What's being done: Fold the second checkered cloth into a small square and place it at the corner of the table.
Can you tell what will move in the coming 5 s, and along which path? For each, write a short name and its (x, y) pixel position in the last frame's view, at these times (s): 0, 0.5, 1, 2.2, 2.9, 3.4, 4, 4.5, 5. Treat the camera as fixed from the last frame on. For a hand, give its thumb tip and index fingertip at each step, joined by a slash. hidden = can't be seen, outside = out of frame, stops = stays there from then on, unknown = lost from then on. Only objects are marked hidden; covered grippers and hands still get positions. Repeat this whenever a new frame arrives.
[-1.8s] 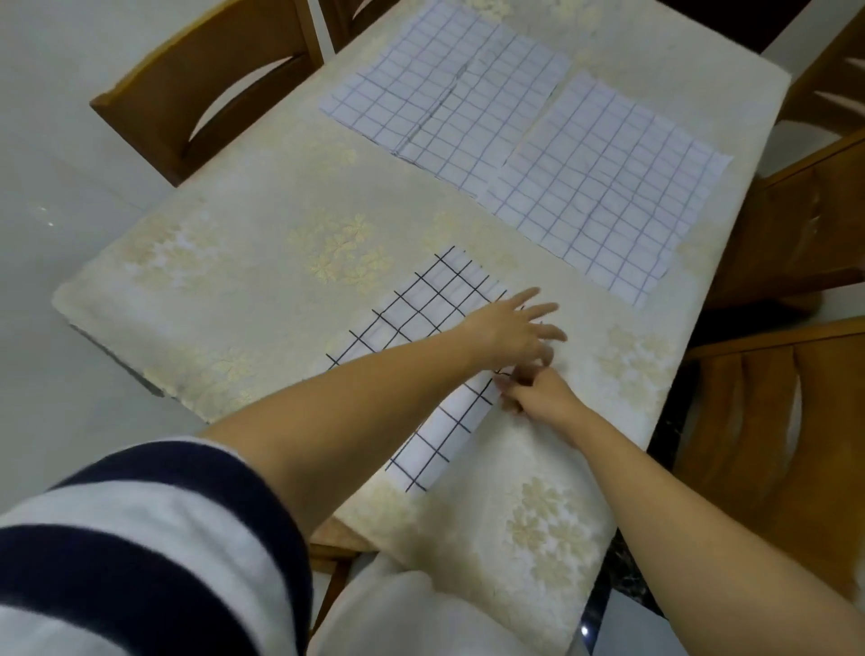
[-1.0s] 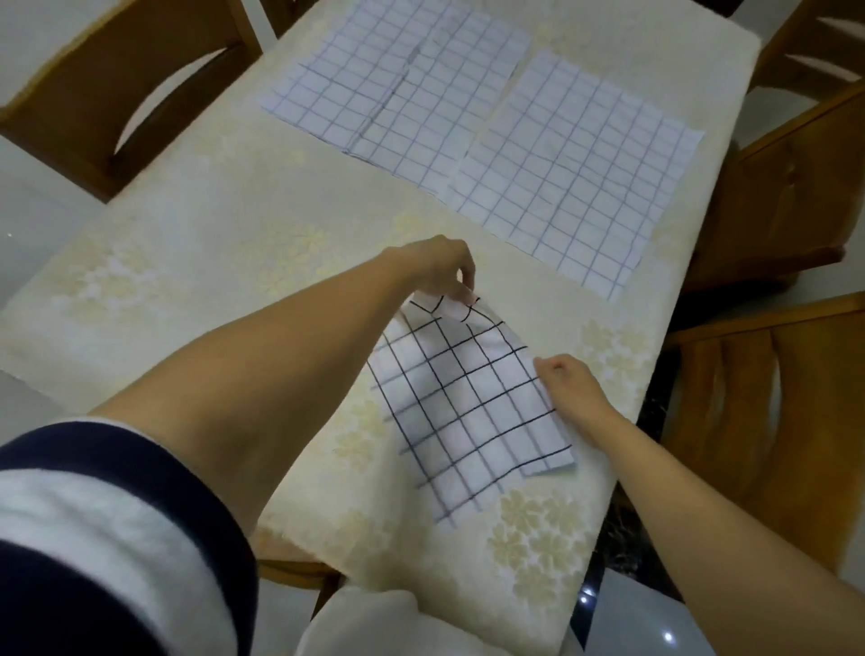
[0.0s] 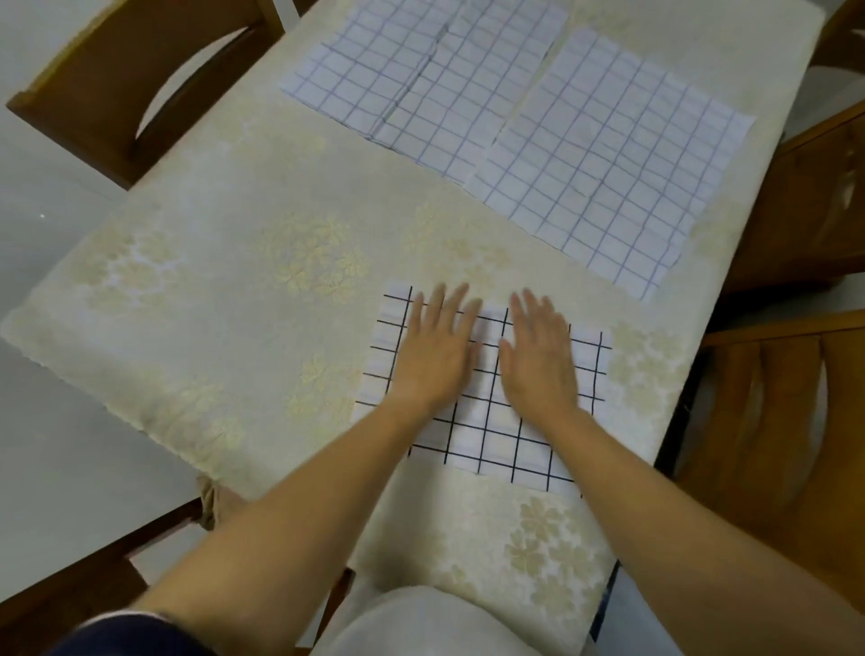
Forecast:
white cloth with black checks: (484, 390) (487, 389) (486, 388) (490, 391) (491, 391) (465, 388) (478, 386) (491, 388) (469, 382)
left hand: (477, 337)/(471, 300) (442, 331)/(424, 284) (483, 367)/(473, 318) (492, 408)/(494, 318) (474, 434)/(485, 315) (460, 343)/(451, 314) (452, 400)/(477, 326) (475, 427)/(496, 312) (489, 390)/(489, 284)
right hand: (507, 338)/(521, 295) (563, 343)/(591, 309) (551, 389)/(579, 354) (574, 395)/(595, 410) (597, 423)/(614, 456) (537, 379)/(557, 335) (576, 394)/(599, 355) (583, 404)/(601, 366) (522, 385)/(534, 336)

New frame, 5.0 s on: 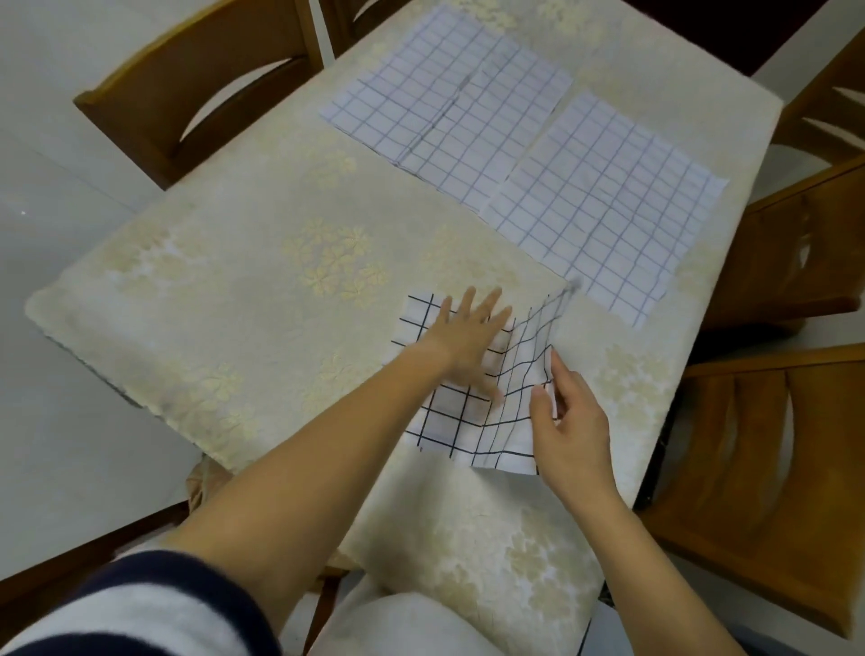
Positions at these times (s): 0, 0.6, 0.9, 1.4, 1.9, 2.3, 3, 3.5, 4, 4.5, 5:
white cloth with black checks: (484, 385) (445, 375) (444, 378) (440, 375) (436, 373) (436, 372) (444, 372) (453, 389) (468, 383) (485, 401) (481, 393)
left hand: (500, 396)/(503, 300) (420, 323)/(417, 347) (408, 327)/(400, 318) (408, 341)/(396, 309) (488, 415)/(478, 371) (488, 420)/(483, 369) (503, 410)/(490, 371) (525, 325)/(506, 327) (489, 289)/(476, 293) (442, 315)/(427, 308) (464, 366)/(461, 326)
right hand: (538, 386)/(550, 344) (471, 370)/(485, 338) (467, 407)/(479, 358) (458, 394)/(473, 346) (497, 354)/(499, 332) (496, 340)/(514, 313) (503, 345)/(513, 353) (506, 351)/(518, 365) (512, 382)/(508, 391) (576, 364)/(590, 348) (488, 380)/(517, 347)

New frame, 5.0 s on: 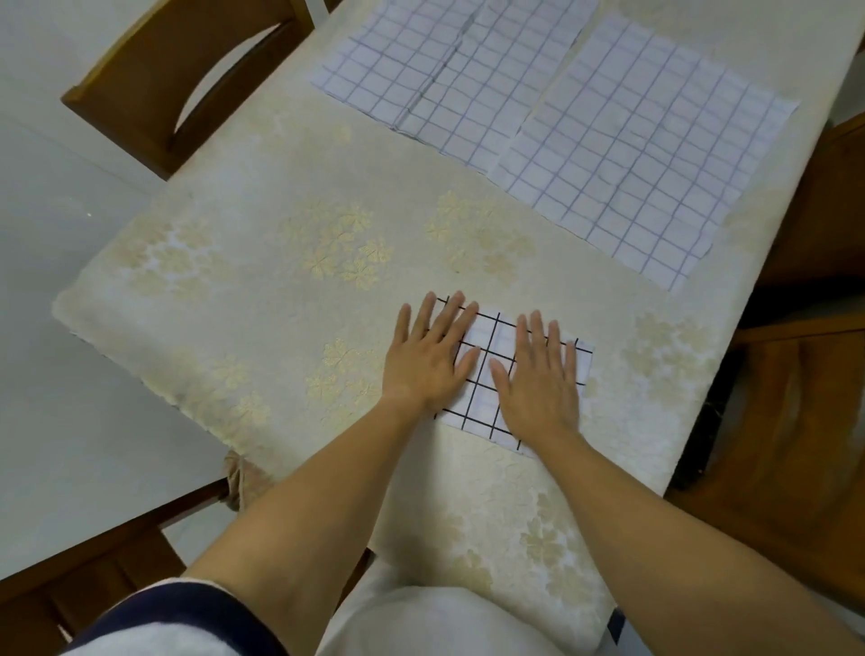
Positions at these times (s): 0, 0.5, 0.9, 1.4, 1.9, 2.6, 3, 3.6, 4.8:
white cloth with black checks: (492, 373) (498, 374) (502, 378) (502, 377) (510, 380) (520, 381) (517, 376) (506, 373) (467, 361)
left hand: (471, 345)/(467, 302) (483, 343)/(495, 303) (479, 348)/(480, 302) (499, 398)/(506, 314) (492, 417)/(506, 313) (526, 393)/(519, 320) (521, 391)/(517, 314) (501, 424)/(513, 311) (426, 356)/(428, 326)
right hand: (498, 359)/(531, 321) (498, 361)/(526, 322) (529, 386)/(569, 348) (552, 342)/(579, 348) (562, 391)/(564, 392) (598, 391)/(612, 417) (572, 371)/(577, 387) (547, 359)/(553, 371) (441, 343)/(450, 359)

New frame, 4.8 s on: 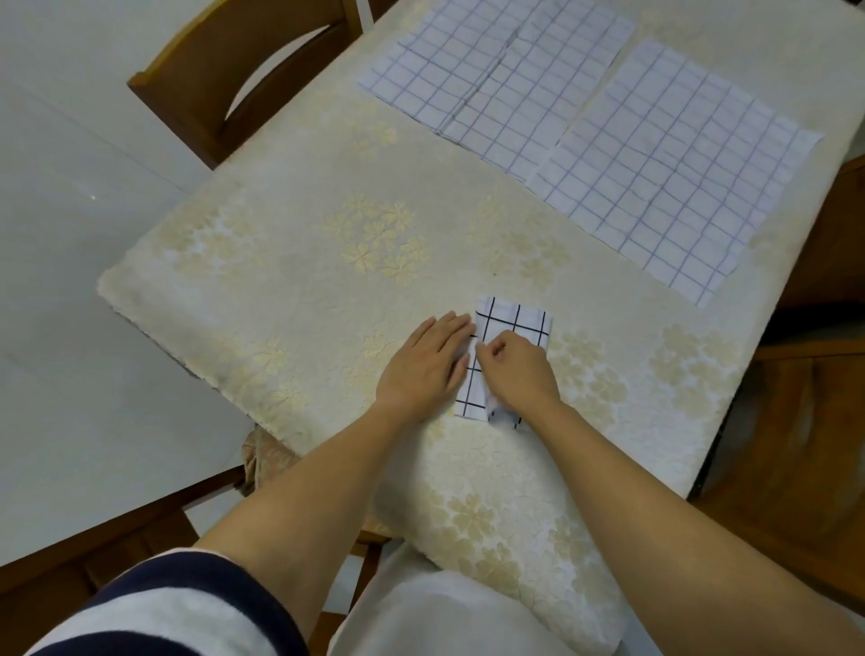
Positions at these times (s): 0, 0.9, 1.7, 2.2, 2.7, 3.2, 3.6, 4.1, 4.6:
white cloth with black checks: (504, 360) (506, 374) (541, 403) (548, 398) (545, 400) stops
left hand: (464, 354)/(466, 324) (517, 349)/(539, 310) (528, 352)/(517, 350) (515, 347)/(503, 351) (536, 369)/(547, 348) (532, 390)/(541, 357) (524, 384)/(529, 345) (493, 377)/(495, 335) (523, 392)/(526, 352)
right hand: (481, 341)/(487, 357) (533, 377)/(539, 388) (587, 373)/(589, 385) (603, 367)/(605, 376) (576, 370)/(588, 331) (545, 389)/(560, 353) (542, 395)/(565, 358) (570, 398)/(594, 360) (536, 397)/(549, 357)

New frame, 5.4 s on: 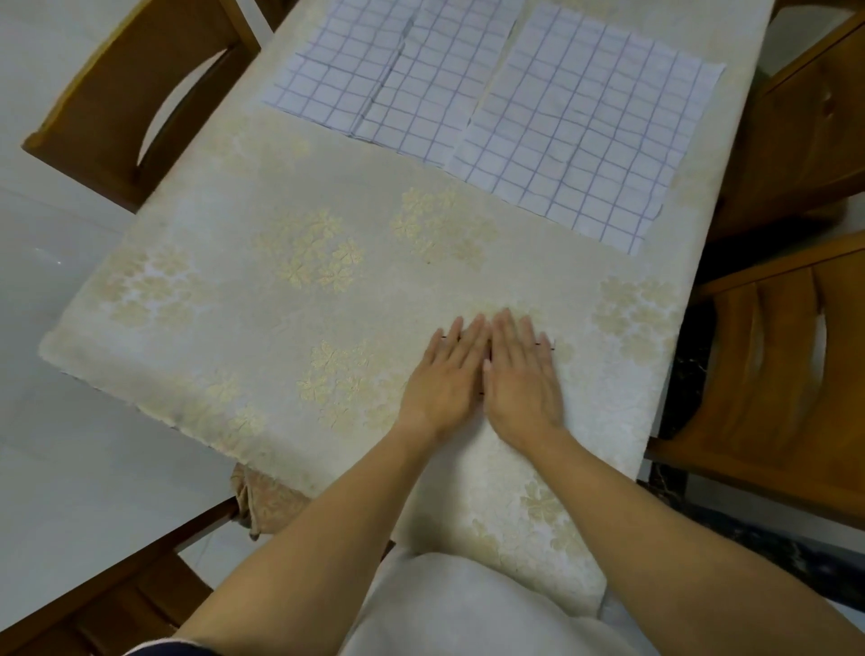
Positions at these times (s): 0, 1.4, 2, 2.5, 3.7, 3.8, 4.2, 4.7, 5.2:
white cloth with black checks: (492, 371) (500, 380) (541, 421) (506, 620) outside outside outside outside outside
left hand: (480, 369)/(478, 327) (459, 344)/(457, 329) (482, 402)/(488, 389) outside/(459, 641) outside outside outside outside outside
right hand: (493, 360)/(505, 319) (518, 351)/(521, 339) (576, 388)/(578, 377) (562, 559)/(547, 551) outside outside outside outside outside

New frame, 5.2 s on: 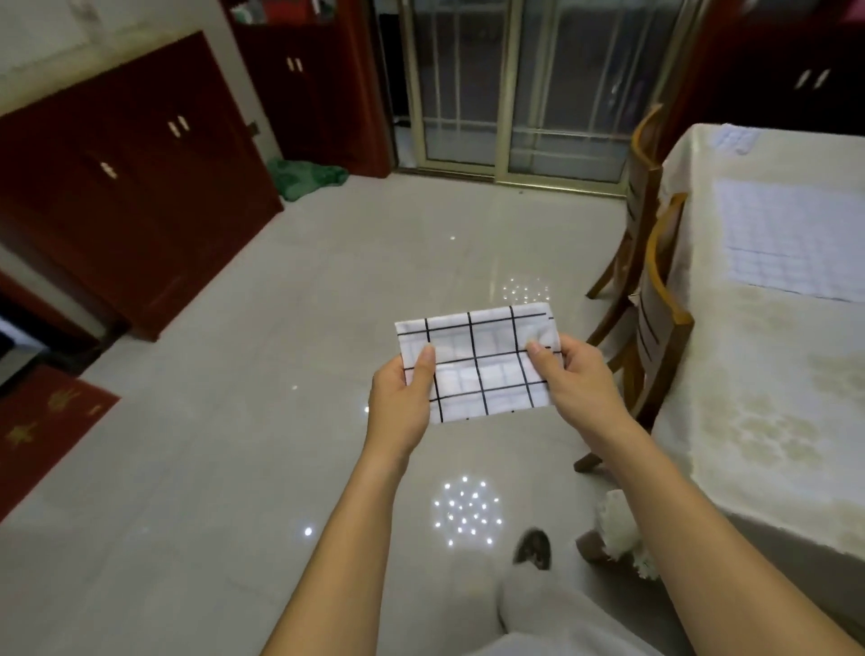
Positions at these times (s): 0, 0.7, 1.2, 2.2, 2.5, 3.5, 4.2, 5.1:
white cloth with black checks: (478, 363) (517, 182) (546, 97) (603, 26) outside outside (812, 23) (806, 143)
left hand: (430, 346)/(444, 371) (494, 175)/(501, 182) (526, 91)/(531, 104) (590, 18)/(590, 27) outside outside (824, 17)/(813, 30) (810, 134)/(804, 134)
right hand: (529, 341)/(518, 358) (554, 166)/(545, 170) (580, 86)/(571, 90) (630, 18)/(623, 22) outside outside/(766, 1) (817, 19)/(802, 20) (797, 149)/(790, 154)

